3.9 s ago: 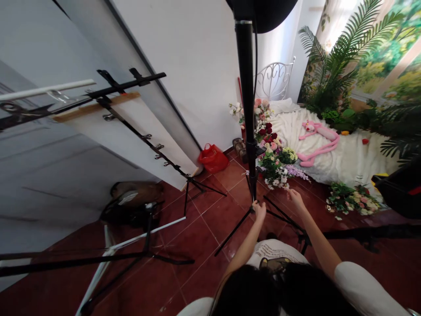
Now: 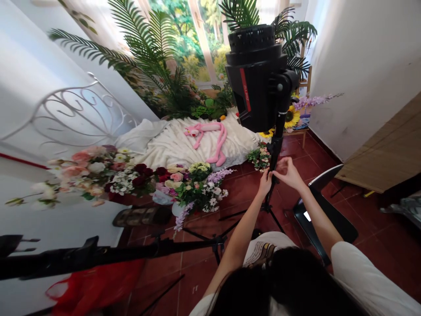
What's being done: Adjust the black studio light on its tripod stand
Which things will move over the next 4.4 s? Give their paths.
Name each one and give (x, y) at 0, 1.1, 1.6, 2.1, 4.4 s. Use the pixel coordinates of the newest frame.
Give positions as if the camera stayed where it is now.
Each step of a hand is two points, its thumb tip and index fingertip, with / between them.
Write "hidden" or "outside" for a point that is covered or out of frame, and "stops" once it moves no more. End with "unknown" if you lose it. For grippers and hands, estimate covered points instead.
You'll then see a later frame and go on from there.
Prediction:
right hand: (272, 172)/(280, 163) (276, 179)/(281, 187) (272, 179)/(282, 186) (273, 177)/(281, 187) (164, 228)/(157, 231)

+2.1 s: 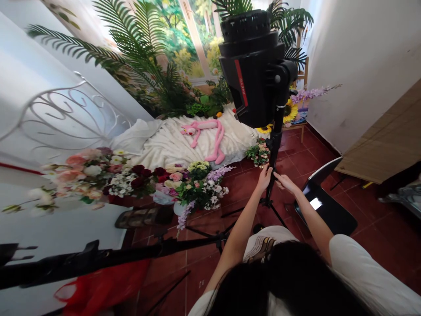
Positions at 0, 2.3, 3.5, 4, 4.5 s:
right hand: (273, 173)/(281, 182) (166, 228)/(160, 231) (166, 225)/(160, 233) (173, 225)/(156, 231) (199, 229)/(185, 225)

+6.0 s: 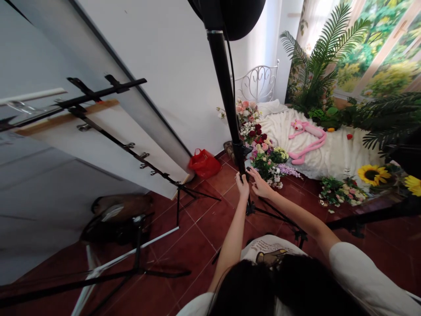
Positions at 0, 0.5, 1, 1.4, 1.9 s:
black studio light with round reflector on stand: (229, 18) (228, 21) (205, 29) (229, 53) (235, 52)
right hand: (252, 187)/(247, 173) (235, 166)/(243, 146) (226, 154)/(231, 156) (232, 163)/(233, 159) (235, 173)/(239, 167)

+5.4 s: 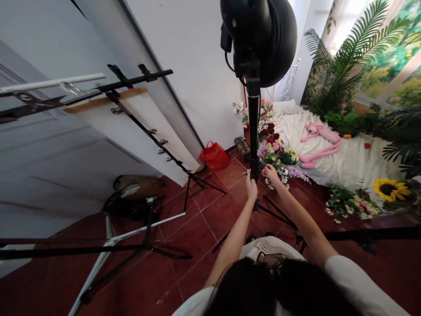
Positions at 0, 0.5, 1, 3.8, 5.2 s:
black LED studio light with red stripe on stand: hidden outside outside (410, 183) (417, 177)
black studio light with round reflector on stand: (257, 40) (246, 45) (246, 45) hidden hidden
right hand: (261, 166)/(263, 166) (317, 205)/(316, 205) (363, 251)/(352, 244) (378, 216)/(388, 223) (366, 242)/(361, 256)

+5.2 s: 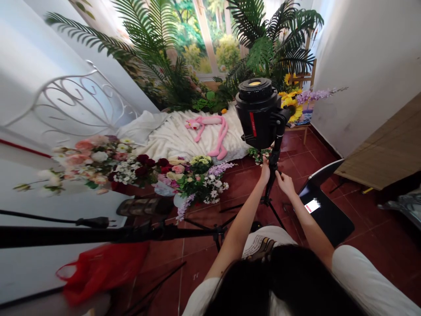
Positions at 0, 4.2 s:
black LED studio light with red stripe on stand: (259, 114) (247, 135)

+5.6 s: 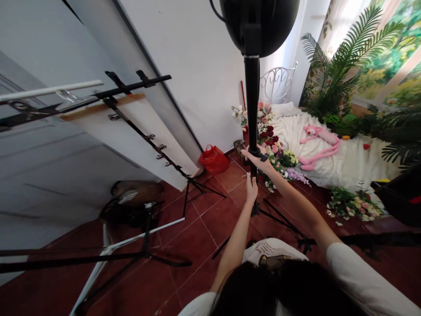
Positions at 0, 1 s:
black studio light with round reflector on stand: (258, 25) (255, 42)

